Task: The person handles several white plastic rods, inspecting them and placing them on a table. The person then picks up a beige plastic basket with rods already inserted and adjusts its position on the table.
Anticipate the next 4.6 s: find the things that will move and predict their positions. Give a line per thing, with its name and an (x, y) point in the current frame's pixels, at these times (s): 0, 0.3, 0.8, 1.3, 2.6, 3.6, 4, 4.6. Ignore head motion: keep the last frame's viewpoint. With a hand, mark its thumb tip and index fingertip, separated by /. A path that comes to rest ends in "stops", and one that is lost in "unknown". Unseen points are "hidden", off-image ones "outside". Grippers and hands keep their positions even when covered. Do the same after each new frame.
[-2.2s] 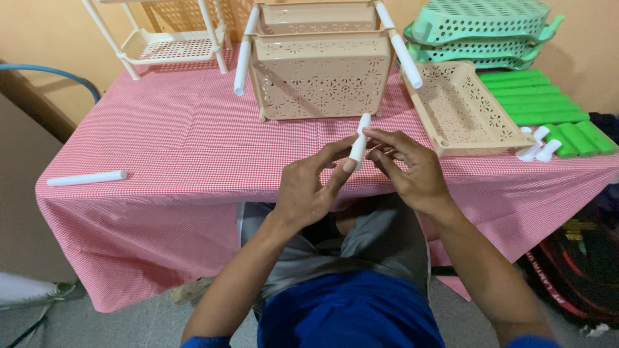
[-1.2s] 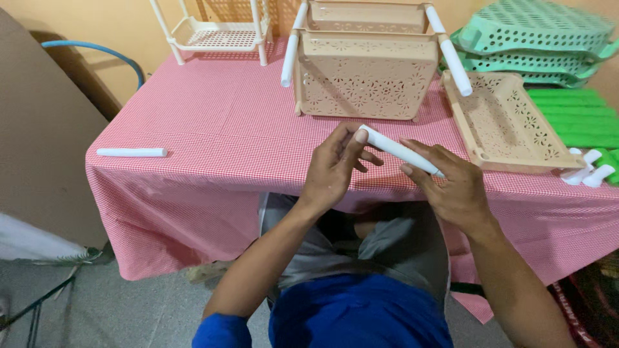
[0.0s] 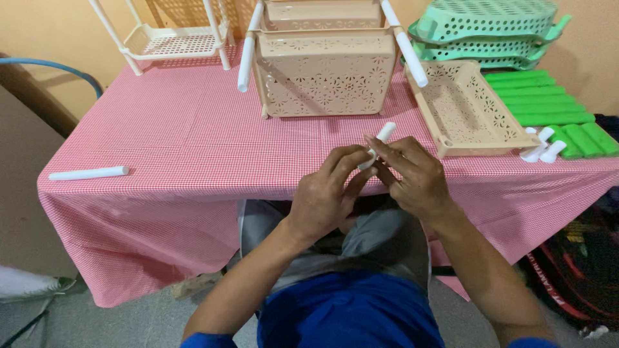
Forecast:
white plastic rod: (377, 146) (369, 149) (373, 130) (368, 128) (87, 137) (81, 157) (79, 158) (88, 155)
left hand: (373, 177)/(367, 153) (349, 155)/(348, 141) (327, 138)/(327, 125) (333, 140)/(327, 120) (45, 148)/(43, 129) (45, 158)/(50, 152) (42, 159)/(50, 154) (51, 157)/(57, 149)
right hand: (369, 168)/(365, 137) (375, 163)/(375, 136) (400, 142)/(412, 118) (408, 135)/(418, 118) (137, 150)/(129, 136) (108, 156)/(106, 149) (105, 153)/(105, 150) (114, 154)/(110, 147)

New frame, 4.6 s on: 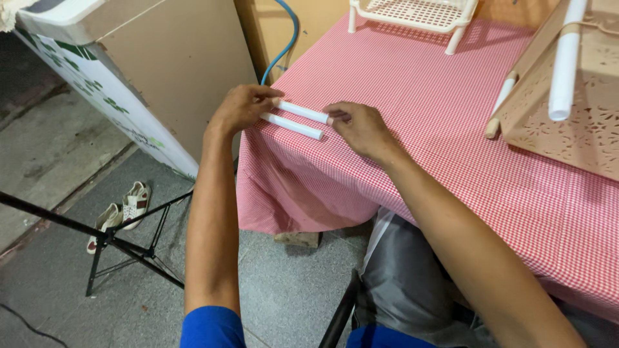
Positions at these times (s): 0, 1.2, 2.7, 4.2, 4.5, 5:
left hand: (275, 102)/(280, 95) (274, 98)/(277, 96) outside outside outside outside
right hand: (329, 122)/(325, 112) (333, 119)/(327, 108) outside outside outside outside

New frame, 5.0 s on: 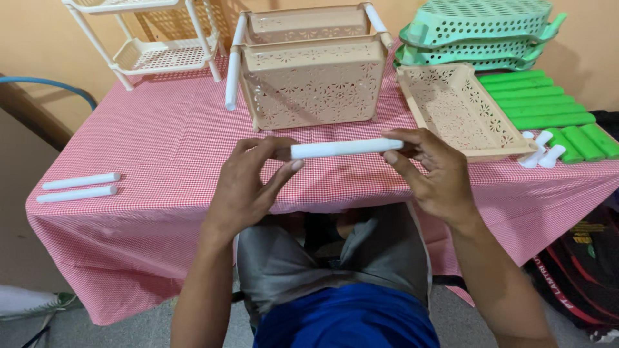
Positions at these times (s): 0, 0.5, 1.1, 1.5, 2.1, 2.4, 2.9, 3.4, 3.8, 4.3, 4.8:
left hand: (303, 163)/(297, 144) (288, 160)/(285, 142) (284, 157)/(279, 138) (284, 157)/(279, 139) (285, 158)/(277, 136) (285, 157)/(278, 137) (285, 156)/(278, 137) (285, 157)/(279, 144) (284, 156)/(278, 141) (289, 160)/(278, 136) (291, 160)/(283, 140)

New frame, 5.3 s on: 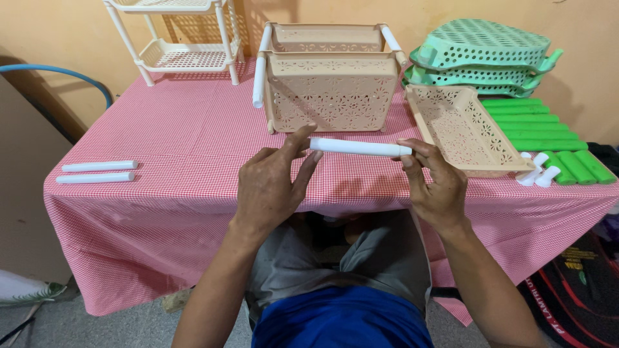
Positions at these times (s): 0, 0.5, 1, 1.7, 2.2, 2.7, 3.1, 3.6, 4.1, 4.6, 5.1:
white plastic rod: (360, 147) (358, 148) (346, 147) (365, 162) (368, 171) (385, 170) (363, 163) (374, 144) (369, 146) (364, 156) (371, 170)
left hand: (319, 154)/(309, 131) (316, 153)/(308, 133) (353, 172)/(318, 119) (370, 186)/(355, 136) (372, 192)/(361, 141) (377, 203)/(375, 152) (352, 173)/(349, 149) (358, 176)/(361, 152) (364, 183)/(361, 148) (362, 193)/(360, 137) (369, 207)/(369, 147)
right hand: (402, 157)/(405, 142) (397, 161)/(402, 146) (358, 197)/(366, 183) (357, 222)/(374, 150) (368, 212)/(383, 144) (386, 175)/(404, 131) (379, 186)/(388, 171) (364, 194)/(365, 178) (368, 187)/(381, 136) (365, 195)/(377, 139) (372, 188)/(388, 132)

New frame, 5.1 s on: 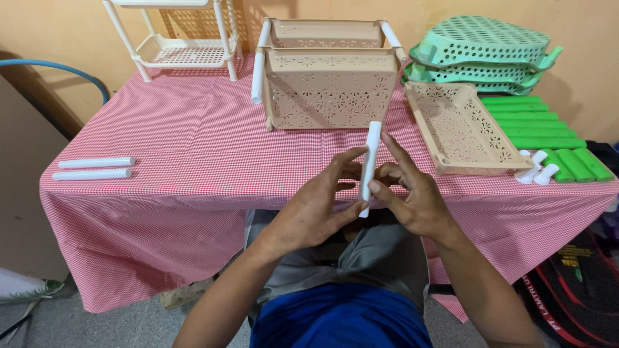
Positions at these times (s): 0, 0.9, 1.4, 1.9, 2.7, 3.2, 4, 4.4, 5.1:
white plastic rod: (369, 168) (370, 155) (365, 149) (364, 149) (358, 150) (358, 175) (361, 161) stops
left hand: (368, 206)/(368, 145) (328, 166)/(322, 147) (321, 161)/(316, 139) (323, 163)/(319, 141) (321, 158)/(318, 146) (355, 186)/(359, 161) (356, 184)/(363, 154) (357, 184)/(355, 132) (355, 185)/(357, 148)
right hand: (370, 187)/(387, 130) (403, 166)/(410, 151) (410, 160)/(415, 144) (411, 156)/(410, 144) (406, 158)/(405, 146) (366, 183)/(362, 160) (367, 189)/(372, 142) (364, 191)/(372, 142) (362, 192)/(362, 160)

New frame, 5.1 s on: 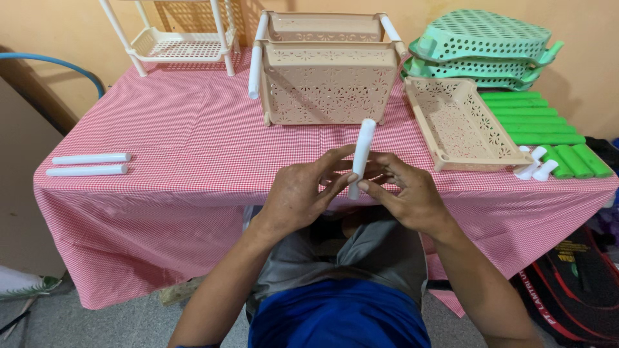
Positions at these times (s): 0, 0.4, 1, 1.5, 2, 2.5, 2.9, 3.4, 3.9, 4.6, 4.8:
white plastic rod: (362, 158) (368, 163) (369, 157) (372, 151) (367, 149) (362, 144) (357, 148) (354, 161) (367, 169) (358, 153) (337, 156)
left hand: (354, 181)/(355, 143) (356, 182)/(360, 154) (339, 168)/(337, 148) (324, 157)/(325, 140) (323, 157)/(323, 140) (318, 157)/(317, 136) (313, 151)/(315, 133) (341, 165)/(337, 131) (349, 184)/(358, 159) (320, 157)/(315, 137) (299, 160)/(297, 137)
right hand: (361, 187)/(361, 156) (370, 180)/(371, 164) (401, 166)/(402, 150) (402, 165)/(408, 151) (401, 163)/(406, 147) (408, 157)/(415, 144) (400, 164)/(405, 151) (368, 193)/(362, 170) (377, 190)/(381, 161) (398, 172)/(404, 153) (377, 174)/(376, 156)

